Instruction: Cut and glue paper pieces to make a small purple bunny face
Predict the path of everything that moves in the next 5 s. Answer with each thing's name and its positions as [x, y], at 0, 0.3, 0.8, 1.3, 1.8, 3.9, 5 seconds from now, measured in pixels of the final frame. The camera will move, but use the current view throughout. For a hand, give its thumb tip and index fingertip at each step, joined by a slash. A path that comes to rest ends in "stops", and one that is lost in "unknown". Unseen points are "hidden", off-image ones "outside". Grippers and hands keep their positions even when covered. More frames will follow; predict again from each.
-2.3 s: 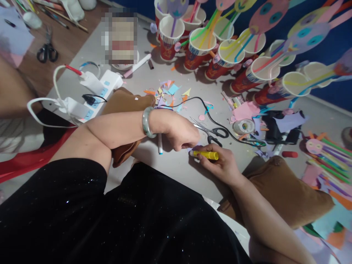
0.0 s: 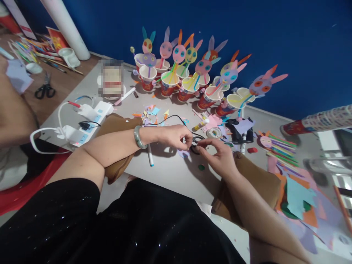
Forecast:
purple paper bunny face: [184, 153] [184, 153] [184, 153] [184, 153] [184, 153] [179, 144] [180, 144]
left hand: [184, 148]/[187, 150] [187, 145]/[189, 146] [185, 146]/[187, 148] [185, 147]/[186, 148] [180, 145]/[181, 149] [163, 154]/[170, 155] [163, 156]/[172, 157]
right hand: [197, 145]/[198, 144] [192, 146]/[193, 147] [190, 147]/[191, 149] [188, 147]/[191, 150] [188, 151]/[192, 154] [187, 149]/[190, 153] [185, 155]/[189, 160]

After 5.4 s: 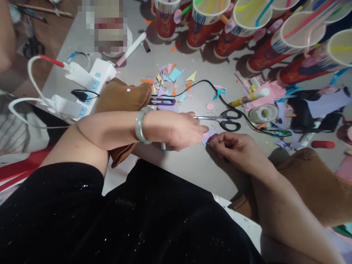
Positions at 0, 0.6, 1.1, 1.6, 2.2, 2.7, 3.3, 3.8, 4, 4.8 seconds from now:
right hand: [209, 142]/[214, 149] [208, 142]/[211, 147] [208, 142]/[212, 148] [208, 143]/[212, 147] [213, 142]/[219, 143] [207, 142]/[213, 144] [208, 142]/[215, 143] [211, 138]/[219, 141] [212, 139]/[218, 141] [208, 141]/[216, 141]

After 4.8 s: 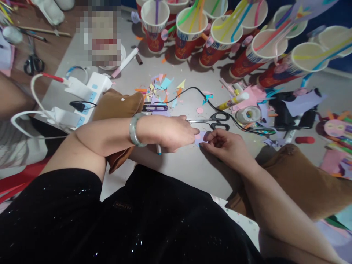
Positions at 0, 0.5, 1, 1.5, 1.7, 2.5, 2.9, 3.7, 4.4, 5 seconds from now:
left hand: [175, 142]/[180, 146] [176, 144]/[181, 145] [177, 146]/[183, 144] [178, 145]/[184, 145] [178, 145]/[182, 146] [177, 146]/[182, 146] [176, 146]/[181, 146] [175, 149]/[181, 147] [168, 94]/[164, 84] [142, 103]/[147, 81]
right hand: [200, 143]/[207, 142] [201, 144]/[208, 142] [203, 141]/[212, 142] [217, 128]/[223, 135] [216, 128]/[223, 134] [208, 134]/[216, 137] [201, 144]/[207, 140] [206, 135]/[210, 138] [206, 135]/[207, 138] [205, 135]/[206, 137]

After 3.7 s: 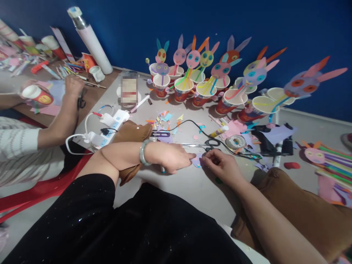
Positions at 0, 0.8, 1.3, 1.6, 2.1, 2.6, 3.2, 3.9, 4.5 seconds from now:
left hand: [176, 168]/[181, 166] [170, 125]/[168, 118] [151, 130]/[155, 115] [158, 112]/[161, 107] [161, 117]/[163, 116] [160, 120]/[161, 119] [160, 120]/[163, 119] [162, 125]/[165, 124] unknown

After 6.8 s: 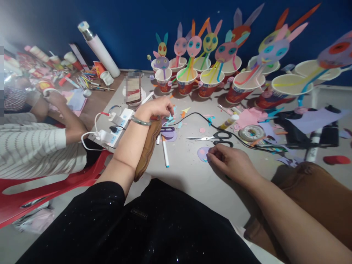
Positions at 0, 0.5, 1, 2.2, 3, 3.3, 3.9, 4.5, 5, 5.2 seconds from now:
light blue paper scrap: [172, 116] [176, 117] [211, 139] [220, 139] [230, 135] [233, 135] [225, 138] [218, 142] [213, 146] [212, 148]
left hand: [166, 117]/[173, 117] [173, 118]/[178, 116] [208, 140]/[214, 134] [217, 143]/[214, 144] [225, 132]/[218, 134] [225, 136]/[218, 138] [221, 128]/[222, 132] [218, 136]/[215, 139] [214, 140]/[211, 143] [212, 145]/[212, 144]
right hand: [209, 154]/[211, 157] [209, 154]/[212, 157] [210, 147]/[212, 144] [218, 141]/[222, 142] [230, 134]/[232, 140] [231, 135]/[233, 142] [227, 138]/[229, 143] [222, 140]/[225, 146] [214, 146]/[223, 150] [213, 148]/[222, 152]

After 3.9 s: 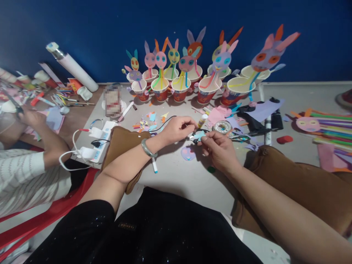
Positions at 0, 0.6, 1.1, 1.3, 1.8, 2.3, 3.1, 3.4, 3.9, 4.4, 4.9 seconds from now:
light blue paper scrap: [199, 136] [194, 140] [191, 145] [191, 147] [193, 146] [191, 144] [192, 147] stops
left hand: [194, 128]/[197, 131] [194, 135]/[192, 138] [191, 139]/[189, 143] [190, 144]/[190, 143] [191, 149]/[194, 146] [185, 142]/[191, 141] [150, 123]/[154, 123] [147, 121]/[152, 121] [150, 125]/[155, 125] [151, 125]/[154, 125] [177, 136]/[183, 136]
right hand: [200, 136]/[204, 139] [196, 139]/[200, 143] [192, 145]/[200, 147] [191, 146]/[199, 149] [192, 144]/[198, 148] [194, 140]/[198, 145] [192, 141]/[197, 146] [192, 142]/[197, 147] [192, 142]/[197, 147] stops

